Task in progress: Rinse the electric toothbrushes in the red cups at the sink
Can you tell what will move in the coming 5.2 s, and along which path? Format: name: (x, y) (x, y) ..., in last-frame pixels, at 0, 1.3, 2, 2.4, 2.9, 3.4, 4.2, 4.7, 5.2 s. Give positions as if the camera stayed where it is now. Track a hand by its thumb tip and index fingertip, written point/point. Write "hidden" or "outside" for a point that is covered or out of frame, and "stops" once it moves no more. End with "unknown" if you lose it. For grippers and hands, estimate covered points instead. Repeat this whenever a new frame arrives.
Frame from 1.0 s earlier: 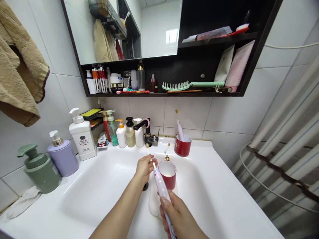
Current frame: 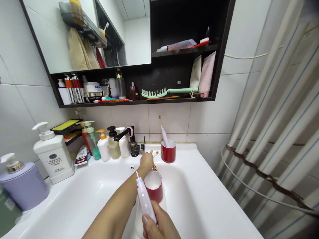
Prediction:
white brush head with gray bristles: (151, 153) (130, 163) (133, 165) (135, 165) stops
left hand: (152, 161)/(153, 159) (135, 169)/(137, 174) (138, 172)/(139, 177) (139, 172)/(142, 178) (140, 173)/(143, 179) stops

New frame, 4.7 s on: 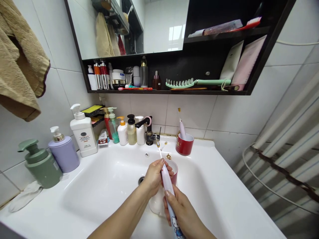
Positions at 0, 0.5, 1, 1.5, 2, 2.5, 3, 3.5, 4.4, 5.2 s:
pink Hello Kitty electric toothbrush handle: (171, 200) (171, 201) (169, 202) (165, 200) (173, 199) (168, 195) (174, 197) (175, 154) (212, 145) (205, 136)
red cup with gold handle: (173, 173) (173, 173) (173, 173) (173, 173) (173, 173) (173, 173) (173, 173) (171, 177) (211, 163) (206, 150)
white brush head with gray bristles: (159, 150) (159, 150) (162, 150) (155, 144) (159, 151) (156, 150) (164, 145) (183, 123) (219, 121) (208, 116)
left hand: (165, 159)/(167, 165) (164, 158)/(167, 164) (166, 160)/(170, 164) (159, 155)/(163, 156) (164, 161)/(166, 162) (162, 159)/(163, 160) (161, 158)/(164, 159) (168, 178)/(172, 174) (210, 164)/(214, 165) (196, 145)/(198, 142)
right hand: (166, 189)/(165, 198) (166, 188)/(166, 196) (165, 188)/(164, 195) (159, 184)/(159, 192) (167, 187)/(167, 195) (164, 188)/(164, 195) (170, 181)/(169, 190) (174, 147)/(173, 145) (210, 144)/(206, 145) (212, 136)/(210, 134)

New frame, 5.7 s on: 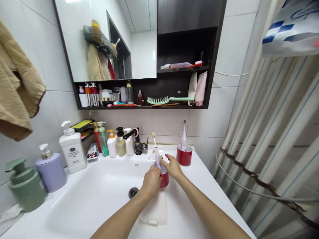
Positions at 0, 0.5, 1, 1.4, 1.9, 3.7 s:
pink and blue electric toothbrush handle: (158, 159) (151, 170) (160, 192) (155, 191) (153, 193) (154, 189)
red cup with gold handle: (162, 177) (157, 191) (156, 186) stops
white brush head with yellow bristles: (155, 139) (146, 148) (148, 153) (141, 156) (140, 156) hidden
left hand: (160, 177)/(162, 176) (153, 191)/(156, 188) (150, 162)/(153, 163) (145, 164)/(147, 165) (144, 163)/(146, 165) (146, 156)/(146, 157)
right hand: (163, 159)/(164, 155) (150, 168)/(150, 167) (156, 181)/(153, 179) (150, 188)/(149, 190) (149, 188)/(147, 189) (153, 187)/(150, 188)

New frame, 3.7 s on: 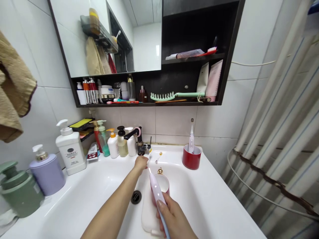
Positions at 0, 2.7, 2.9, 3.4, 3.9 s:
pink and blue electric toothbrush handle: (159, 199) hidden (160, 195) (165, 212) (167, 209)
white brush head with yellow bristles: (150, 157) hidden (158, 159) (155, 161) (152, 157)

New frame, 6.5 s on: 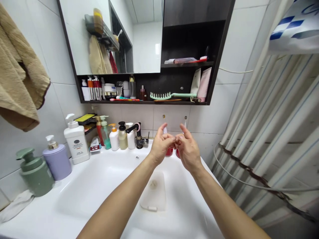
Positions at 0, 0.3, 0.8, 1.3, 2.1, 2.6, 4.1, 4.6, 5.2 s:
pink Hello Kitty electric toothbrush handle: (185, 126) (185, 126) (188, 140) (165, 168) (158, 179) (157, 184) (157, 180) (157, 178) (158, 182)
red cup with gold handle: (178, 153) (181, 153) (185, 153) (160, 187) (155, 177) stops
white brush head with gray bristles: (185, 119) (185, 119) (192, 122) (173, 148) (147, 141) (146, 148) (146, 147) (152, 146) hidden
left hand: (174, 136)/(169, 126) (161, 135)/(170, 151) (161, 152)/(163, 162) unknown
right hand: (181, 135)/(181, 127) (183, 137)/(179, 151) (184, 152)/(185, 152) (160, 183)/(158, 182) (155, 175)/(154, 169) (153, 178)/(152, 183) (153, 177)/(153, 183) (154, 177)/(152, 180) (155, 179)/(153, 182)

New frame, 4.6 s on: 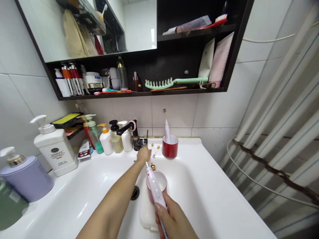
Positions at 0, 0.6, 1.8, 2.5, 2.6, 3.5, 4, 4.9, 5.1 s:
pink Hello Kitty electric toothbrush handle: (158, 198) (159, 211) (152, 217) (150, 224) (150, 224) (154, 176) (179, 166) (194, 134) (194, 134)
pink and blue electric toothbrush handle: (167, 132) (167, 132) (167, 132) (167, 132) (167, 132) (167, 132) (167, 132) (169, 132) (169, 141)
red cup with gold handle: (157, 187) (157, 187) (157, 187) (157, 187) (157, 187) (157, 197) (183, 190) (192, 151) (193, 150)
red cup with gold handle: (170, 147) (170, 147) (170, 147) (170, 147) (170, 147) (170, 147) (170, 147) (173, 147) (171, 157)
white brush head with yellow bristles: hidden (148, 153) (137, 158) (137, 158) (138, 158) (155, 141) (178, 135) (193, 115) (193, 115)
left hand: (153, 151)/(151, 153) (148, 159)/(148, 162) (147, 165)/(149, 168) (147, 165)/(149, 168) (147, 165)/(149, 168) (154, 198)/(158, 194) (181, 192)/(185, 191) (175, 149)/(178, 148) (170, 161)/(173, 163)
right hand: (154, 202)/(151, 202) (156, 204)/(153, 207) (150, 208)/(150, 212) (149, 208)/(149, 216) (149, 207)/(149, 214) (154, 170)/(153, 168) (178, 162)/(176, 162) (195, 134)/(194, 131) (182, 144)/(183, 140)

